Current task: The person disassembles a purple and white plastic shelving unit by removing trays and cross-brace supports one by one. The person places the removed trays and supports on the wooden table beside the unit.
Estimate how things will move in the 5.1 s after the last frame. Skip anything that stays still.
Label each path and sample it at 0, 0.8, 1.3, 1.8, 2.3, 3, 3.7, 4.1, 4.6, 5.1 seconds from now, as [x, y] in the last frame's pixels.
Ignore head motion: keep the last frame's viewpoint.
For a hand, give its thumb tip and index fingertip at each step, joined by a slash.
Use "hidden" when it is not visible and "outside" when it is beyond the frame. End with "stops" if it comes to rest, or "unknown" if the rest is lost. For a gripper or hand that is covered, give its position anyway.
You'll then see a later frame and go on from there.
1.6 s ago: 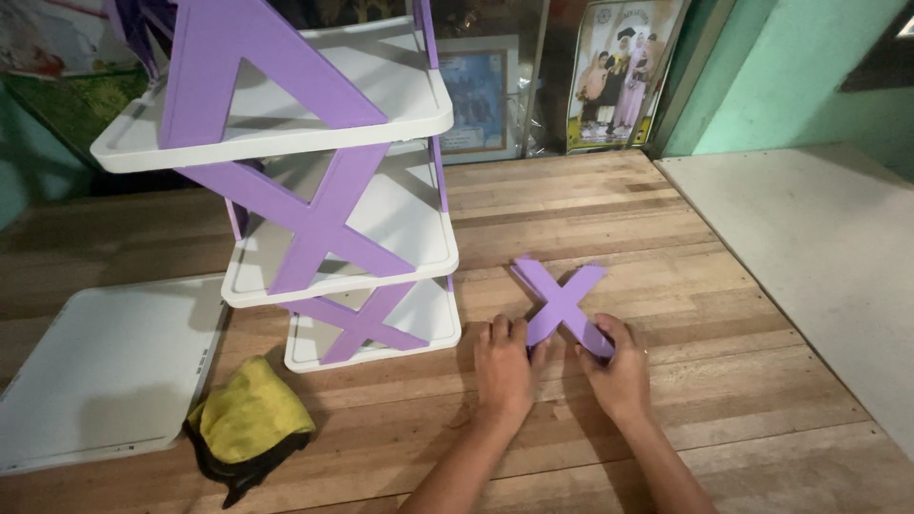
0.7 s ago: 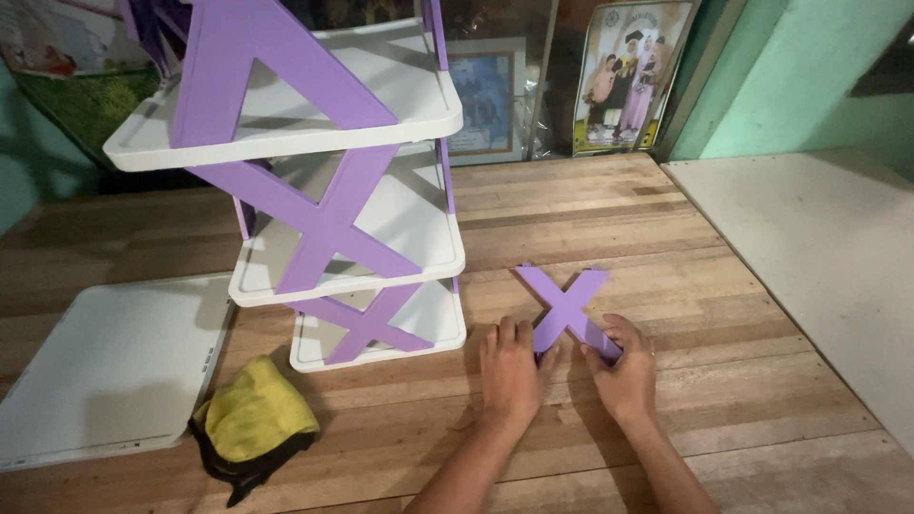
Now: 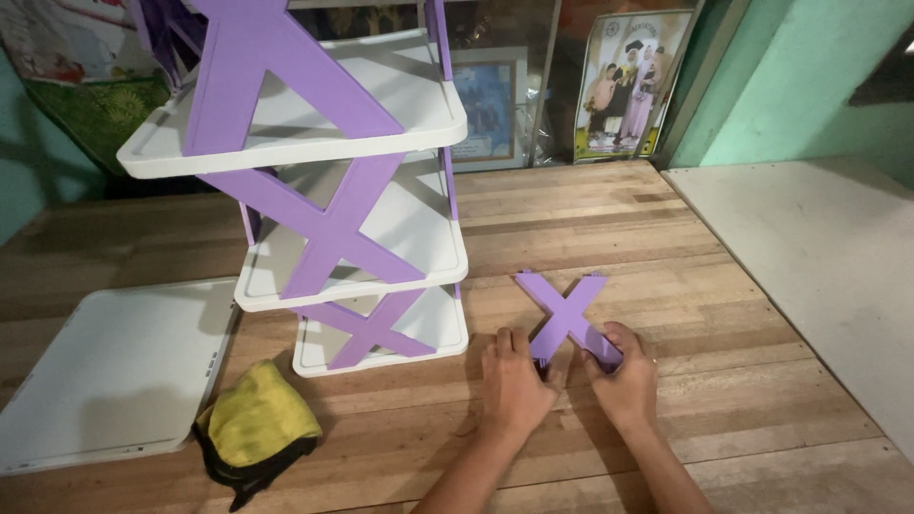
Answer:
purple and white shelving unit: [334, 200] [334, 200] [334, 200] [334, 200] [334, 200] [310, 159] [294, 143] [312, 159] [289, 158] [280, 166]
purple X-shaped cross brace: [567, 314] [567, 315] [568, 316] [551, 323] stops
left hand: [554, 369]/[521, 331] [553, 373]/[524, 335] [557, 370]/[520, 326] [503, 320]/[464, 270] [153, 59]/outside outside outside outside outside outside
right hand: [588, 353]/[607, 326] [590, 353]/[609, 325] [589, 351]/[612, 321] [522, 305]/[543, 261] [304, 119]/outside [176, 1]/outside outside outside outside outside

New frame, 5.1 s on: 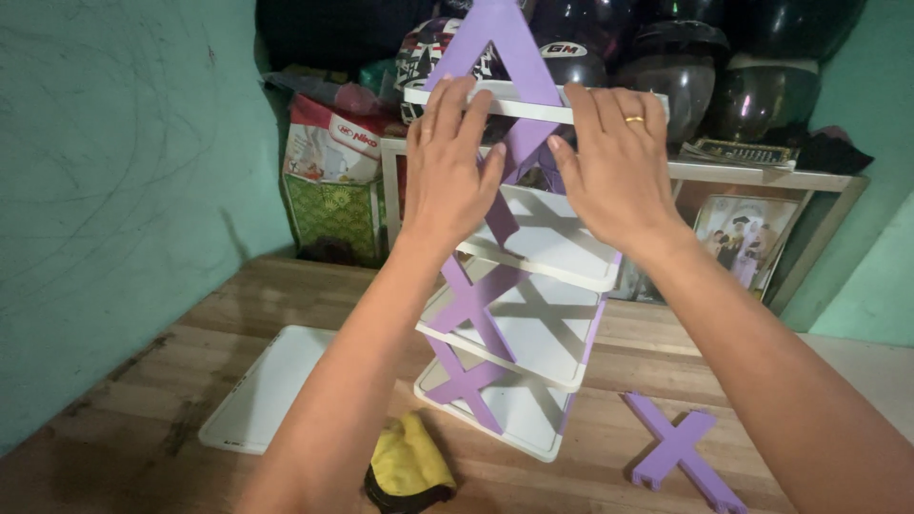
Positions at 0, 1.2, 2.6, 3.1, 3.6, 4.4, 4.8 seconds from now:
purple and white shelving unit: [521, 278] [539, 284] [542, 292] stops
purple X-shaped cross brace: [494, 11] [563, 14] [558, 33] [565, 41] [566, 29] [663, 72] [695, 222]
left hand: [501, 148]/[485, 93] [526, 93]/[489, 61] [537, 74]/[496, 53] [541, 67]/[494, 44] [543, 65]/[493, 48] [591, 155]/[561, 107] [621, 279]/[594, 237]
right hand: [554, 145]/[574, 91] [571, 93]/[605, 79] [577, 80]/[621, 56] [577, 68]/[633, 25] [586, 76]/[631, 41] [651, 161]/[683, 152] [673, 288]/[708, 282]

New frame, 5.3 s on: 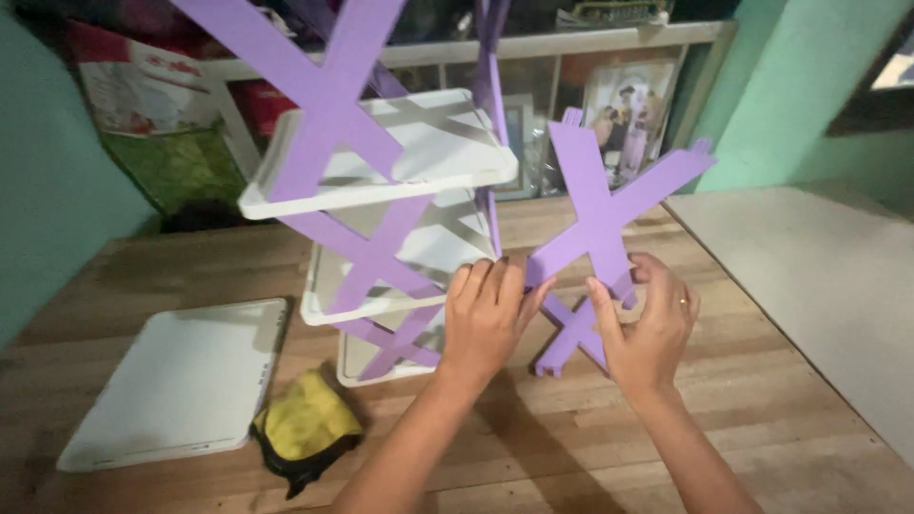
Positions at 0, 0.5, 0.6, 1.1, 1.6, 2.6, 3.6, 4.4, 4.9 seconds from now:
purple and white shelving unit: [386, 214] [386, 214] [386, 214] [386, 214] [386, 214] [386, 214] [386, 214] [386, 214] [388, 186]
purple X-shaped cross brace: [600, 223] [595, 299] [591, 302] [586, 315] [586, 319] [587, 320] [543, 338] stops
left hand: [547, 280]/[520, 261] [576, 342]/[554, 331] [575, 347]/[552, 336] [574, 352]/[554, 343] [576, 354]/[552, 344] [584, 355]/[549, 334] [502, 290]/[487, 266] [244, 32]/[234, 36] outside
right hand: [592, 285]/[631, 260] [607, 343]/[630, 330] [605, 347]/[627, 334] [604, 351]/[621, 341] [604, 352]/[621, 343] [603, 352]/[627, 340] [540, 272]/[549, 249] [416, 11]/[422, 20] outside

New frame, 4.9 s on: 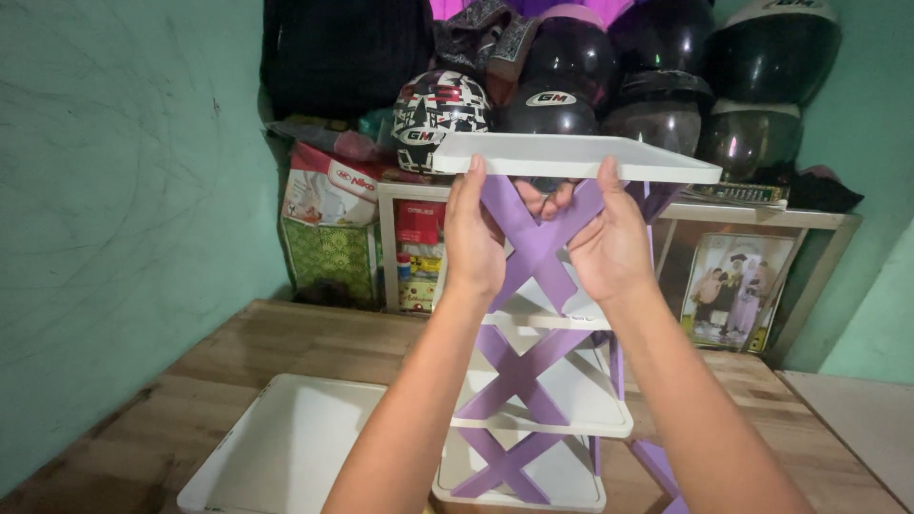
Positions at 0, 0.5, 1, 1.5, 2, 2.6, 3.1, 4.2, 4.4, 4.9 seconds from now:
left hand: [473, 162]/[503, 176] [489, 160]/[504, 174] [490, 152]/[506, 174] [491, 145]/[514, 175] [484, 150]/[507, 177] [498, 170]/[511, 186] [515, 214]/[505, 206] [491, 285]/[476, 248] [478, 282]/[466, 248] [449, 271]/[449, 236]
right hand: [617, 160]/[572, 173] [612, 159]/[574, 180] [614, 156]/[572, 177] [617, 148]/[570, 169] [612, 149]/[572, 168] [620, 165]/[569, 178] [588, 207]/[571, 199] [593, 324]/[597, 314] [581, 322]/[590, 312] [533, 347]/[545, 321]

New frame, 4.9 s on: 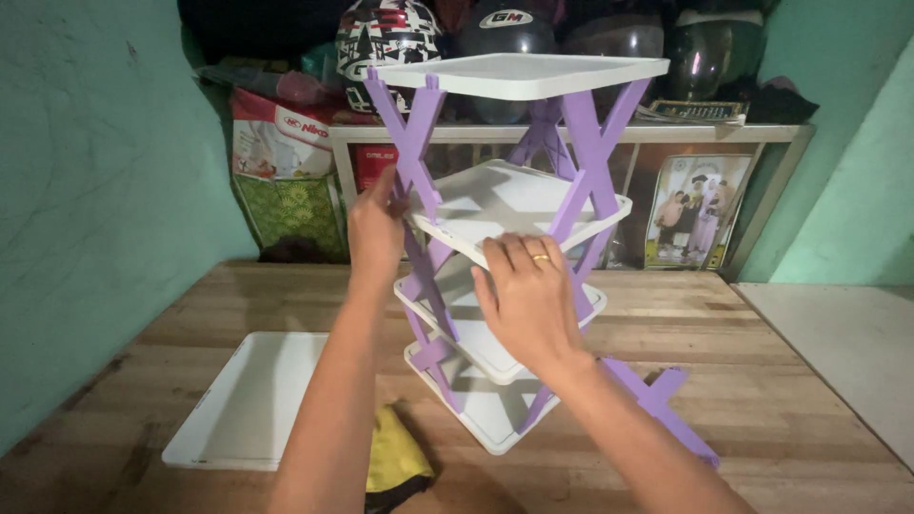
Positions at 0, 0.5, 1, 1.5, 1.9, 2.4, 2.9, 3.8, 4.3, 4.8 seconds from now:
purple and white shelving unit: [507, 250] [495, 247] [497, 250] [506, 249] [497, 248] [493, 251] [484, 236] stops
left hand: [398, 206]/[393, 168] [407, 198]/[371, 155] [541, 255]/[529, 227] [491, 250]/[490, 236] [436, 242]/[442, 228] [436, 213]/[436, 203] [417, 75]/[461, 93] [421, 70]/[446, 95] [421, 62]/[447, 86] [422, 51]/[449, 83]
right hand: [479, 272]/[490, 245] [574, 244]/[588, 205] [603, 203]/[602, 181] [581, 215]/[587, 197] [537, 232]/[550, 206] [542, 194]/[544, 184] [566, 69]/[523, 87] [562, 63]/[523, 91] [564, 58]/[522, 89] [567, 48]/[538, 120]

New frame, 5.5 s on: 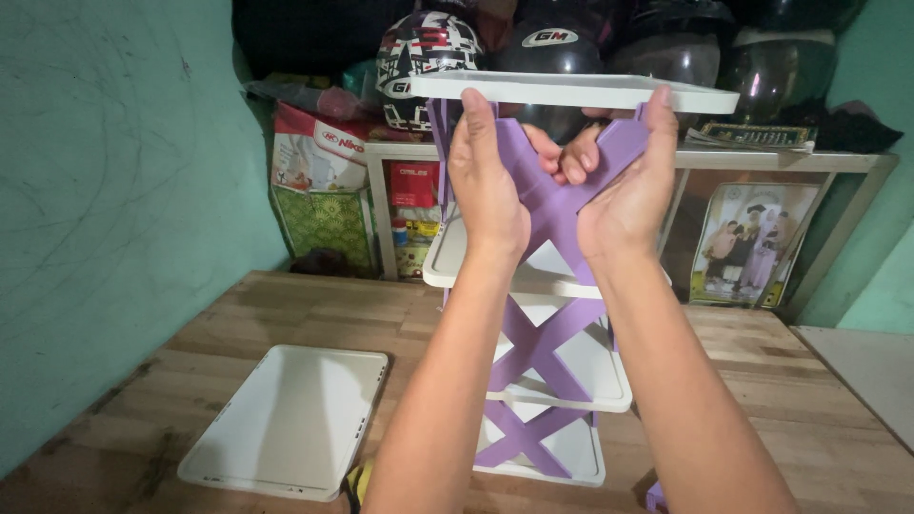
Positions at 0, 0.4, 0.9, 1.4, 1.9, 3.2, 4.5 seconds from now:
left hand: [463, 99]/[514, 125] [456, 104]/[507, 115] [488, 119]/[504, 114] [523, 179]/[522, 168] [536, 269]/[511, 227] [450, 243]/[442, 204] [570, 308]/[576, 285]
right hand: [677, 95]/[596, 119] [687, 100]/[601, 117] [679, 111]/[602, 120] [619, 156]/[606, 137] [587, 272]/[604, 266] [523, 336]/[534, 294] [669, 240]/[665, 222]

